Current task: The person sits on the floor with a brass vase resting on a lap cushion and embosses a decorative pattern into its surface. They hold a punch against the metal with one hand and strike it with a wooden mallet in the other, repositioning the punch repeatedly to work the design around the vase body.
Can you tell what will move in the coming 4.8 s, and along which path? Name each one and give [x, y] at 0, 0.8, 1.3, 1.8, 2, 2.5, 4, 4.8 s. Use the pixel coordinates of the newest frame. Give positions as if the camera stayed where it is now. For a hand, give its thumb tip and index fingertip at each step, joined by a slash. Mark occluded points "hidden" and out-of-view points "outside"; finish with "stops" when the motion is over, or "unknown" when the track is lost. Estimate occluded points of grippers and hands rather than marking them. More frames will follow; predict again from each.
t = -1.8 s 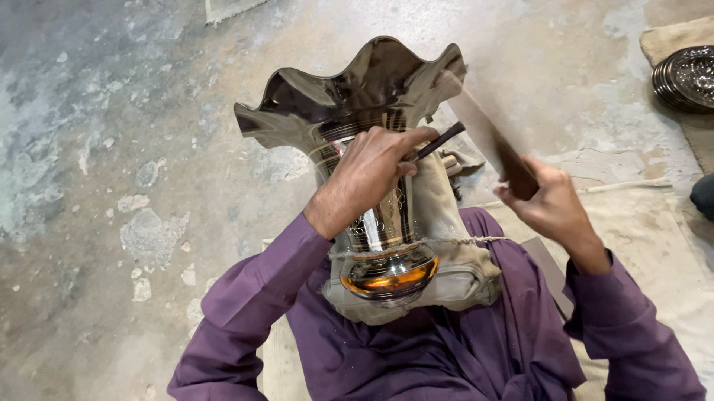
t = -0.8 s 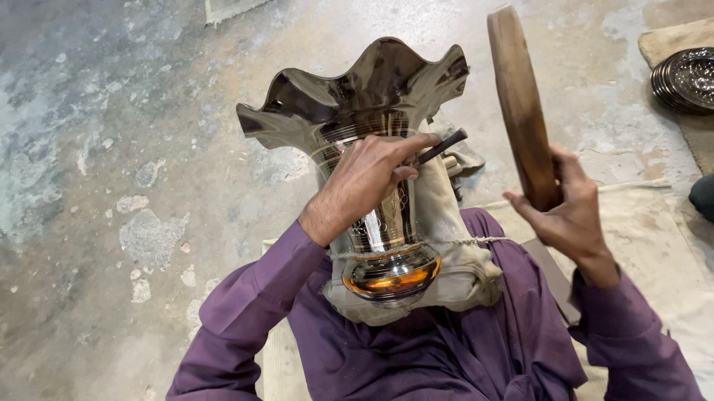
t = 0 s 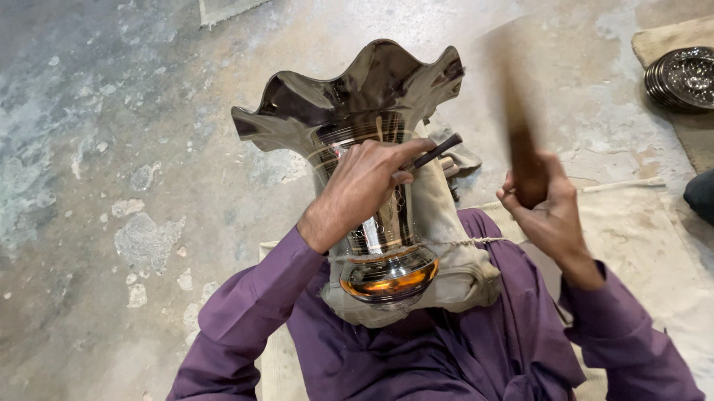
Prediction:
dark metal punch: [431, 154] [431, 146] [434, 160] [427, 148] [417, 145] [396, 144] [440, 185] [439, 204]
wooden mallet stick: [518, 123] [609, 153] [563, 144] [548, 125] [524, 127] [524, 123] [521, 210] [538, 227]
left hand: [413, 181]/[432, 140] [410, 174]/[430, 133] [413, 185]/[440, 148] [407, 174]/[426, 135] [404, 171]/[417, 134] [397, 173]/[394, 128] [423, 183]/[453, 176] [422, 195]/[447, 195]
right hand: [503, 192]/[516, 158] [509, 214]/[531, 188] [505, 212]/[518, 198] [512, 201]/[528, 175] [523, 190]/[541, 161] [545, 185]/[563, 154] [478, 266]/[493, 256] [469, 261]/[487, 254]

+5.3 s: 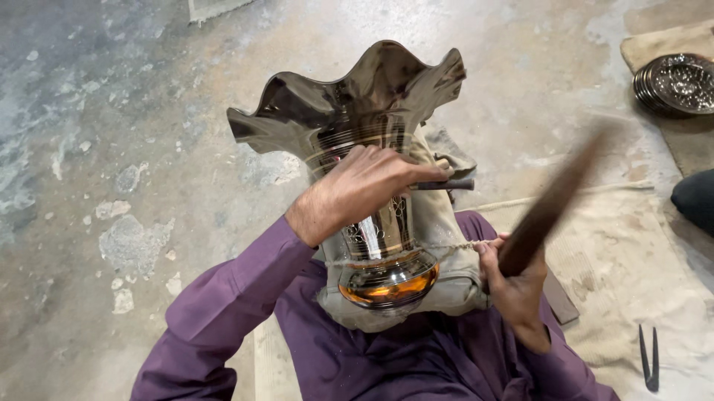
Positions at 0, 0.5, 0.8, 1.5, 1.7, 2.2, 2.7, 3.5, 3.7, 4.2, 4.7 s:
dark metal punch: [435, 185] [413, 156] [398, 149] [393, 151] [399, 153] [431, 163] [437, 175] [441, 208] [438, 213] [440, 200] [431, 178]
wooden mallet stick: [553, 200] [529, 138] [563, 101] [497, 135] [541, 103] [519, 163] [527, 178] [592, 237] [603, 269] [552, 234] [490, 165]
left hand: [408, 175]/[447, 164] [399, 181]/[415, 144] [395, 177]/[397, 134] [397, 180]/[394, 134] [395, 181]/[399, 139] [415, 188]/[435, 150] [414, 188]/[442, 162] [422, 202]/[449, 195] [421, 207]/[453, 201] [414, 199]/[444, 186] [408, 192]/[437, 165]
right hand: [480, 245]/[499, 232] [538, 206]/[556, 159] [547, 179]/[576, 124] [553, 168]/[547, 111] [559, 171]/[563, 125] [523, 236]/[544, 195] [493, 249]/[518, 213] [476, 258]/[512, 243] [476, 262]/[499, 246] [484, 249]/[508, 233] [503, 222]/[519, 194]

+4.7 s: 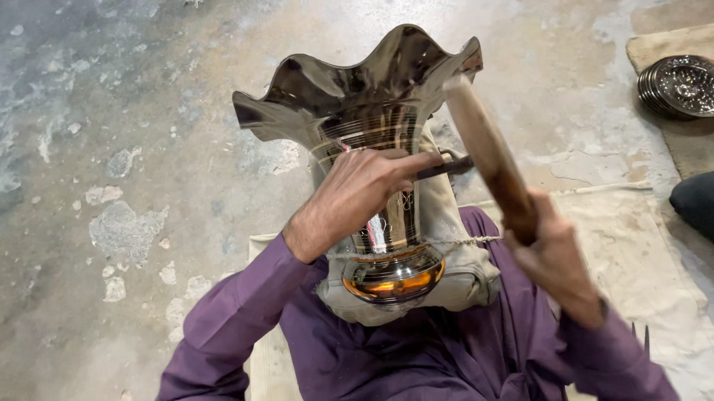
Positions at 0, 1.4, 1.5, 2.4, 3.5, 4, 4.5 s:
dark metal punch: [434, 172] [373, 155] [379, 152] [429, 153] [436, 161] [437, 167] [441, 173]
wooden mallet stick: [492, 159] [441, 117] [469, 86] [533, 134] [555, 120] [554, 133] [566, 157]
left hand: [409, 184]/[440, 158] [385, 177]/[373, 147] [390, 179]/[381, 144] [416, 182]/[433, 137] [414, 185]/[440, 145] [416, 187]/[441, 150] [420, 195]/[447, 160]
right hand: [502, 217]/[520, 190] [528, 136]/[503, 89] [540, 141]/[527, 95] [529, 192]/[553, 164] [516, 193]/[530, 171] [516, 201]/[529, 186] [513, 207]/[529, 193]

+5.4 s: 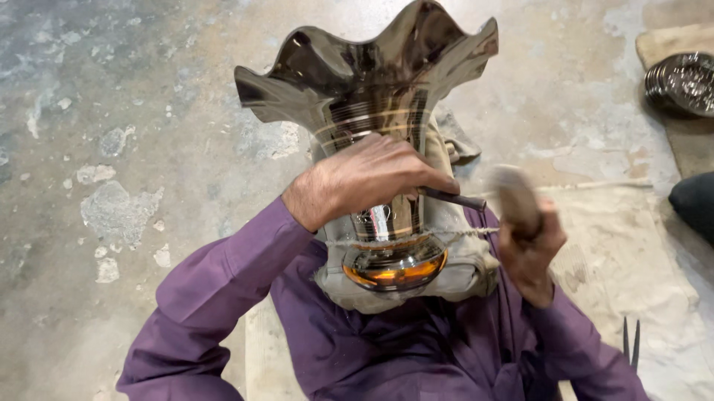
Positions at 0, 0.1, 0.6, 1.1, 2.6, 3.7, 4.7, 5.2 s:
dark metal punch: [446, 197] [446, 199] [446, 179] [429, 157] [361, 151] [431, 143] [433, 153] [440, 163]
wooden mallet stick: [518, 204] [617, 248] [576, 194] [532, 146] [413, 72] [521, 104] [547, 106] [563, 122]
left hand: [416, 183]/[451, 183] [421, 180]/[461, 185] [425, 183]/[454, 166] [408, 179]/[428, 141] [383, 173]/[358, 140] [416, 172]/[433, 127] [419, 178]/[437, 136] [415, 188]/[443, 147]
right hand: [503, 212]/[514, 207] [508, 209]/[521, 215] [516, 200]/[535, 196] [521, 177]/[533, 158] [527, 103]/[485, 49] [538, 160]/[554, 126] [528, 171]/[544, 140] [523, 179]/[539, 161]

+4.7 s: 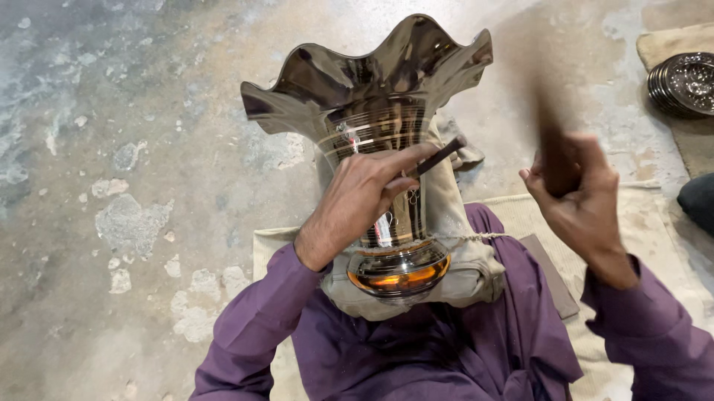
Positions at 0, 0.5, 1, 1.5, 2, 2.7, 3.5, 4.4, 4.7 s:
dark metal punch: [433, 160] [440, 170] [446, 199] [432, 176] [397, 167] [365, 176] [423, 151] stops
wooden mallet stick: [544, 111] [562, 127] [630, 196] [627, 126] [470, 130] [376, 90] [504, 101] [528, 95] [478, 120]
left hand: [420, 186]/[436, 144] [416, 196]/[443, 154] [416, 204]/[446, 188] [417, 195]/[439, 157] [401, 185]/[396, 145] [383, 190]/[358, 165] [419, 177]/[426, 129] stops
right hand: [529, 176]/[543, 145] [525, 184]/[540, 165] [526, 203]/[541, 194] [528, 185]/[542, 175] [559, 149]/[538, 94] [488, 128]/[445, 71] [547, 158]/[557, 96] [537, 147]/[544, 105] [542, 148]/[539, 103]

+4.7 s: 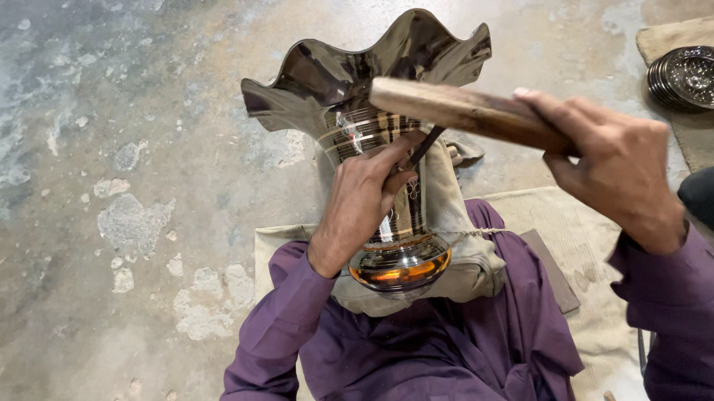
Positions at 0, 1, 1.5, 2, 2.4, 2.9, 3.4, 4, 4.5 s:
dark metal punch: [421, 150] [427, 164] [429, 165] [435, 172] [442, 191] [438, 185] [419, 166] [417, 166] [410, 167]
wooden mallet stick: [477, 116] [477, 133] [549, 113] [513, 153] [506, 190] [515, 198] [489, 183] [524, 108] [517, 103]
left hand: [416, 176]/[421, 129] [416, 185]/[430, 148] [416, 190]/[433, 145] [417, 195]/[442, 152] [421, 202]/[457, 180] [411, 191]/[444, 179] [410, 190]/[419, 144] [409, 192]/[413, 151] [403, 192]/[404, 150]
right hand: [542, 143]/[538, 97] [536, 168]/[533, 122] [547, 175]/[562, 140] [533, 189]/[551, 160] [519, 219]/[532, 203] [518, 226]/[537, 200] [524, 223]/[526, 179] [541, 161]/[549, 98] [530, 158]/[522, 103]

